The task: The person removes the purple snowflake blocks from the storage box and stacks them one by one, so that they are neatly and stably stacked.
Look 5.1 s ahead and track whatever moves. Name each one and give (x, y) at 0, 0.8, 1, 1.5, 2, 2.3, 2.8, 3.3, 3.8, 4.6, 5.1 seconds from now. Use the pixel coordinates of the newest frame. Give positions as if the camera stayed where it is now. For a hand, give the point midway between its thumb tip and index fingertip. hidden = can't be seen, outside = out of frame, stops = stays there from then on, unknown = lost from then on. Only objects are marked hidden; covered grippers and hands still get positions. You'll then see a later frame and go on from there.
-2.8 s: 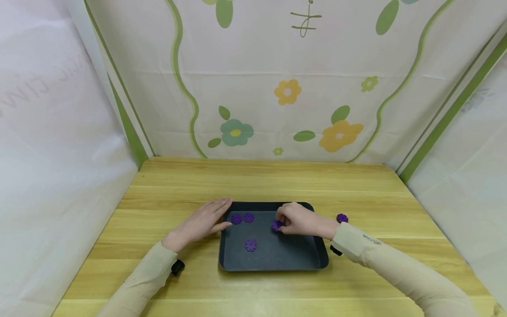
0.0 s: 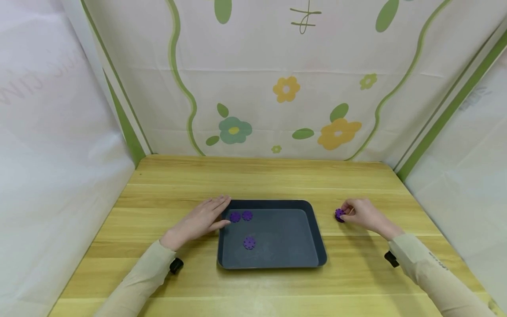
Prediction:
right hand: (343, 217) (344, 219) (344, 219) (344, 220) (344, 216) (336, 213) (321, 210) (311, 212) (301, 217) (283, 228) (270, 235)

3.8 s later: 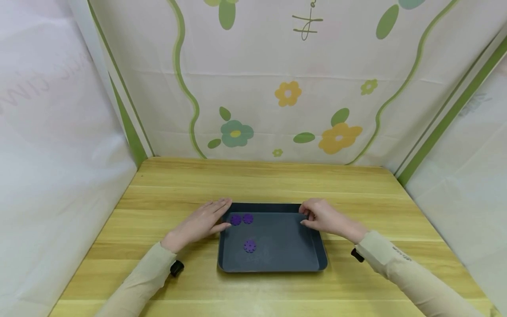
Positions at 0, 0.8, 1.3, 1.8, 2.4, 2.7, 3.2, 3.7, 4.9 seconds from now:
right hand: (301, 220) (284, 231) (270, 238) (261, 245) (252, 247) stops

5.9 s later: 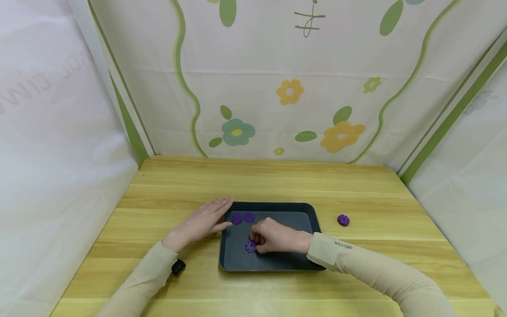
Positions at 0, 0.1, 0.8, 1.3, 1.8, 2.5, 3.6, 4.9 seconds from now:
purple snowflake block: (250, 247) (251, 246) (260, 240) (280, 227) (298, 215) (324, 206) (344, 216) (343, 219)
right hand: (253, 248) (253, 248) (263, 241) (283, 229) (303, 219) (330, 210) (350, 220) (350, 222)

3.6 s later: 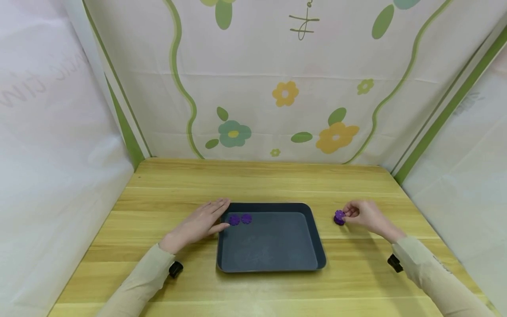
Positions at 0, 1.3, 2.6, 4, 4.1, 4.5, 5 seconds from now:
right hand: (346, 219) (346, 222) (303, 210) (251, 220) (249, 220) (246, 221) (245, 223)

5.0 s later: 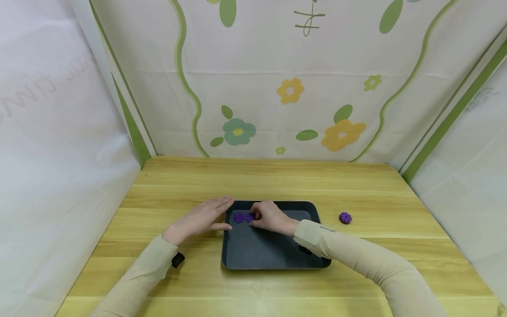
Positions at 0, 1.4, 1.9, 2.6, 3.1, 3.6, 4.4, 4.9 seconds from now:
purple snowflake block: (250, 217) (251, 222) (251, 223) (251, 223) (252, 223) (252, 224) (264, 221) (271, 217)
right hand: (249, 221) (252, 224) (252, 224) (254, 225) (254, 226) (254, 227) (267, 224) (275, 220)

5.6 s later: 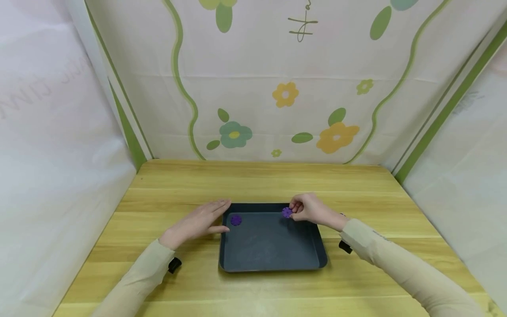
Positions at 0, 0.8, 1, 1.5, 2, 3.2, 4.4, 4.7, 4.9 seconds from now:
purple snowflake block: (287, 212) (319, 207) (327, 208) (340, 211) (342, 214) stops
right hand: (292, 216) (324, 211) (333, 212) (345, 216) (349, 219) (347, 219) (295, 215) (280, 216) (272, 217)

